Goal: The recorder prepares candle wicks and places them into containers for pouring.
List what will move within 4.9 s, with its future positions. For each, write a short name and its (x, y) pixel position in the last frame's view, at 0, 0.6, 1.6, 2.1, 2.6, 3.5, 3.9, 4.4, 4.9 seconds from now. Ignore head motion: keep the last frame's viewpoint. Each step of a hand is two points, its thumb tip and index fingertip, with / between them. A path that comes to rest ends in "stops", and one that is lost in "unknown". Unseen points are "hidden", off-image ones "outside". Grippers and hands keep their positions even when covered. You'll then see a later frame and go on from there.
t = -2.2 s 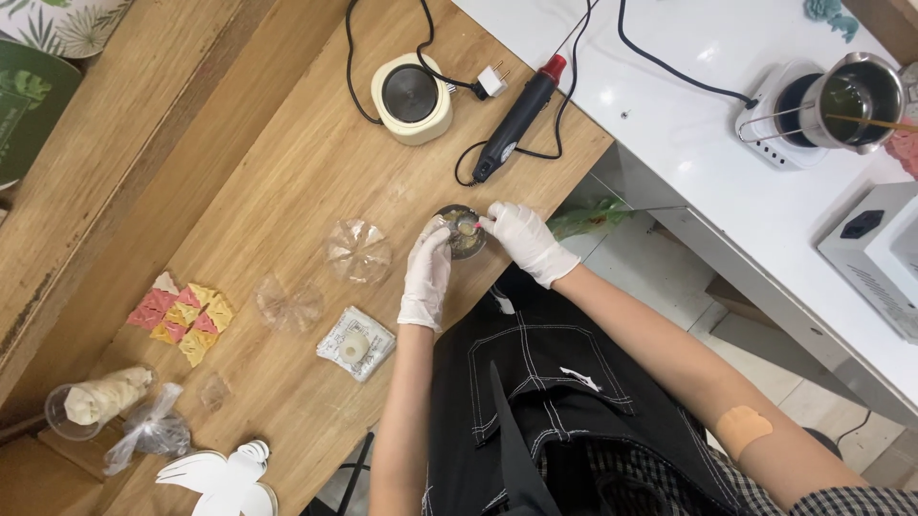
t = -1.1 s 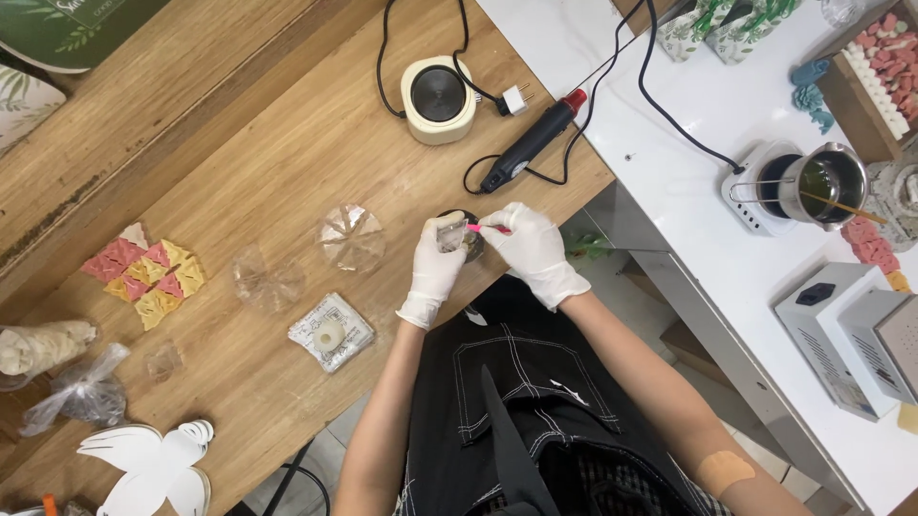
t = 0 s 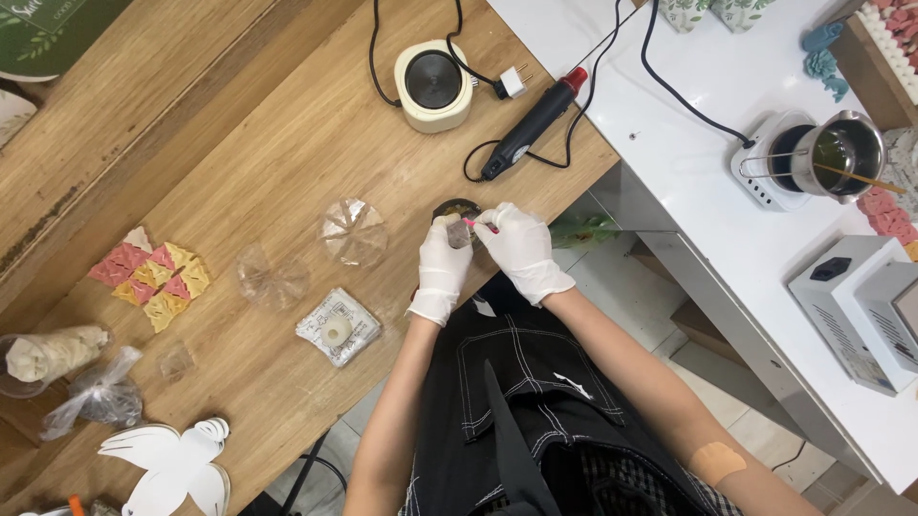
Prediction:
pink craft tool: (475, 224) (480, 218) hidden hidden hidden (474, 205) (467, 211) (467, 221) hidden
small clear plastic mold: (458, 234) (463, 224) (464, 218) (458, 214) (455, 215) (450, 215) (453, 217) (453, 222) hidden
left hand: (467, 235)/(457, 219) (461, 232)/(474, 209) (463, 230)/(477, 202) (463, 221)/(474, 196) (456, 227)/(471, 196) (457, 226)/(462, 200) (434, 195)/(453, 189) (441, 198)/(458, 189) (447, 199)/(461, 190)
right hand: (475, 228)/(482, 222) (483, 224)/(484, 217) (489, 212)/(488, 206) (483, 223)/(474, 212) (481, 225)/(473, 216) (480, 208)/(480, 202) (475, 214)/(474, 206) (472, 223)/(471, 215) (479, 225)/(477, 219)

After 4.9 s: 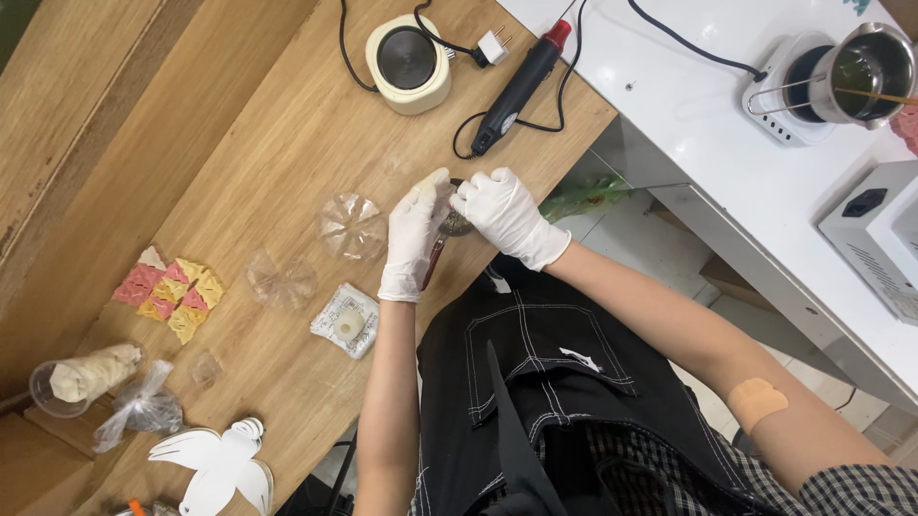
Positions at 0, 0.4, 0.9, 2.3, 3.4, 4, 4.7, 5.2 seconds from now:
pink craft tool: hidden hidden hidden (460, 191) (454, 204) (462, 188) (488, 174) (484, 170)
left hand: (431, 186)/(445, 174) (439, 181)/(453, 168) (446, 184)/(460, 175) (419, 193)/(436, 187) (429, 178)/(447, 171) (431, 189)/(442, 184) (465, 219)/(444, 184) (474, 217)/(454, 176)
right hand: (466, 208)/(463, 203) (465, 211)/(461, 204) (468, 209)/(469, 208) (465, 175)/(473, 175) (461, 211)/(470, 213) (467, 186)/(465, 182) (499, 176)/(498, 165) (493, 176)/(492, 162)

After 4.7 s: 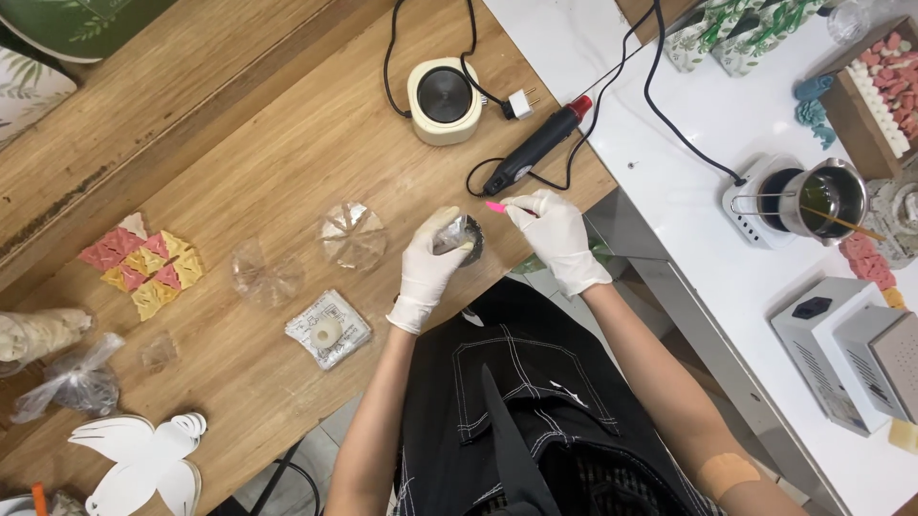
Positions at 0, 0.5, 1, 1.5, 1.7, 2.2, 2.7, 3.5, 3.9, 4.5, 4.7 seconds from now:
pink craft tool: (498, 208) (499, 204) (486, 224) (482, 236) (488, 232) (492, 234) (493, 234) (473, 231) stops
left hand: (468, 246)/(454, 210) (480, 244)/(466, 204) (465, 247)/(461, 215) (486, 251)/(448, 198) (476, 245)/(446, 189) (485, 245)/(463, 191) (490, 245)/(464, 190) (459, 256)/(446, 216) (460, 257)/(452, 219) (446, 235)/(452, 213) (447, 233)/(457, 206)
right hand: (508, 211)/(507, 202) (507, 210)/(506, 198) (500, 228)/(496, 216) (487, 240)/(487, 232) (494, 240)/(498, 231) (496, 235)/(503, 237) (499, 239)/(503, 233) (500, 226)/(479, 215) (472, 236)/(470, 226) (484, 234)/(482, 224) (479, 230)/(481, 222)

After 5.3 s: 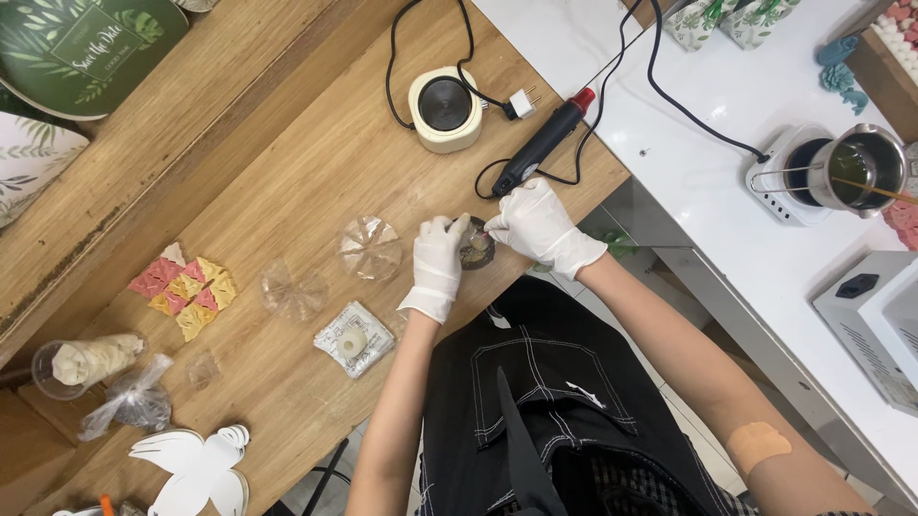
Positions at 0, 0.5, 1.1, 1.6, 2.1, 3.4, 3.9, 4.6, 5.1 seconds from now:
pink craft tool: (483, 232) (476, 230) (466, 228) (395, 284) (414, 261) (389, 269) (399, 279) (380, 293) (418, 293)
small clear plastic mold: (466, 236) (455, 244) (407, 282) (206, 326) (250, 250) hidden hidden hidden hidden
small clear plastic mold: (202, 370) (202, 370) (202, 370) (202, 370) (202, 370) (202, 370) (239, 345) (297, 260) (310, 213)
left hand: (459, 237)/(465, 215) (431, 227)/(460, 212) (395, 270)/(406, 253) (211, 333)/(191, 308) (264, 250)/(266, 249) (232, 325)/(206, 319) (208, 382)/(162, 390) (237, 310)/(230, 296) (287, 230)/(283, 230)
right hand: (491, 237)/(491, 228) (499, 229)/(493, 226) (484, 234)/(475, 221) (409, 290)/(397, 276) (428, 268)/(420, 254) (404, 269)/(393, 257) (411, 277)/(406, 269) (392, 298)/(390, 285) (430, 300)/(429, 289)

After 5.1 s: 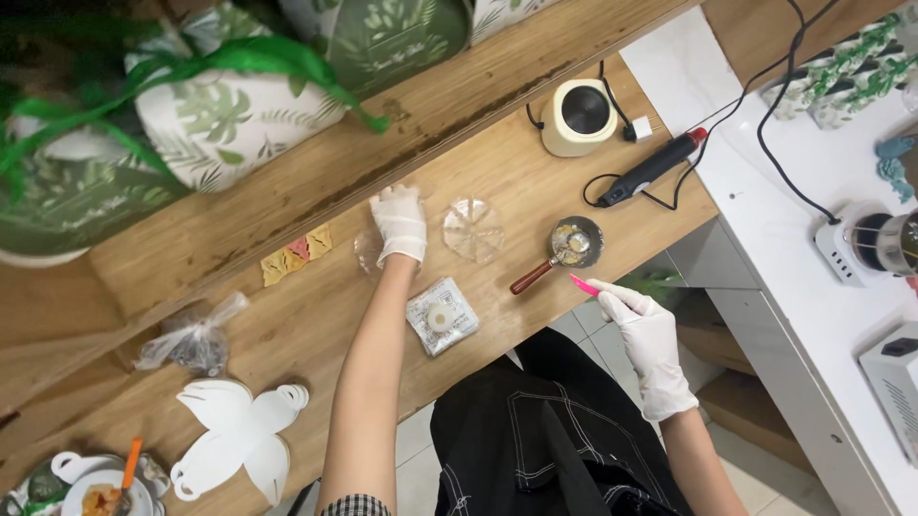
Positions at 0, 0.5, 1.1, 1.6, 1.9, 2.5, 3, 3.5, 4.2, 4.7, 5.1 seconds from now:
pink craft tool: (585, 287) (602, 265) (616, 255) (632, 265) (627, 262) (617, 267) (606, 270) (617, 266) (593, 265) (587, 254) (582, 257)
small clear plastic mold: (397, 189) (428, 205) (539, 268) (555, 259) (554, 267) (549, 264) (550, 265) (548, 259) (536, 252) stops
left hand: (419, 200)/(414, 199) (447, 215)/(440, 219) (550, 228)/(581, 251) (582, 250)/(589, 238) (578, 240)/(594, 243) (574, 227)/(601, 235) (583, 231)/(604, 240) (577, 228)/(599, 239) (558, 252)/(571, 220) (553, 261)/(570, 229) (549, 258)/(567, 225)
right hand: (601, 297)/(595, 285) (617, 276)/(612, 253) (622, 267)/(606, 263) (641, 275)/(630, 265) (636, 269)/(632, 261) (621, 271)/(627, 277) (610, 272)/(614, 274) (620, 267)/(624, 266) (600, 274)/(598, 261) (595, 258)/(592, 250) (590, 260)/(591, 262)

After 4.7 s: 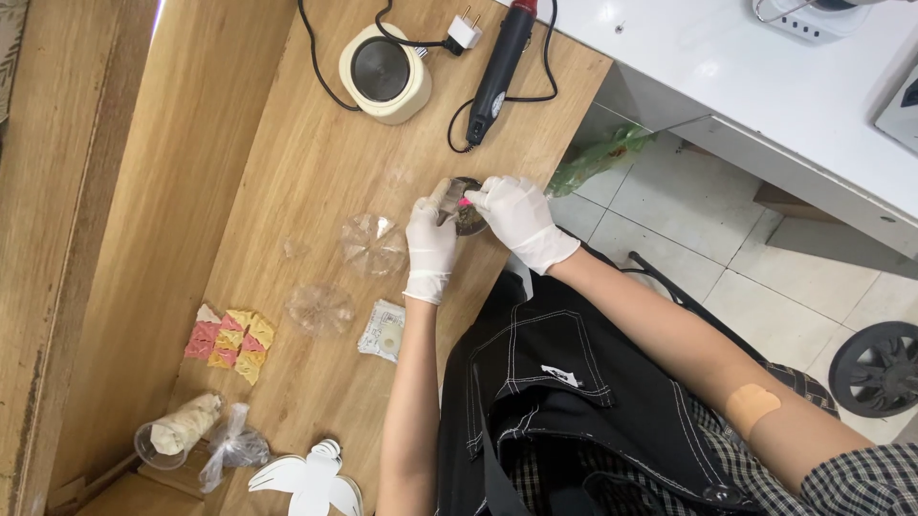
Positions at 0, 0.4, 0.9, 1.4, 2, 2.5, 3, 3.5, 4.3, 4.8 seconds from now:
pink craft tool: (466, 202) (466, 206) (467, 206) (478, 191) (505, 192) (475, 180) (453, 202) (452, 203) (450, 201) (445, 207)
left hand: (450, 218)/(447, 180) (446, 217)/(444, 177) (447, 219)/(440, 177) (455, 221)/(446, 177) (453, 222)/(449, 177) (419, 191)/(424, 174) (420, 187)/(433, 166) (435, 176)/(453, 163) (441, 170)/(454, 163) (434, 171)/(449, 161)
right hand: (476, 202)/(471, 195) (475, 204)/(479, 204) (476, 205)/(483, 204) (498, 195)/(484, 185) (531, 198)/(507, 183) (486, 183)/(484, 175) (463, 200)/(459, 198) (461, 201)/(464, 197) (460, 202)/(462, 198) (456, 207)/(455, 201)

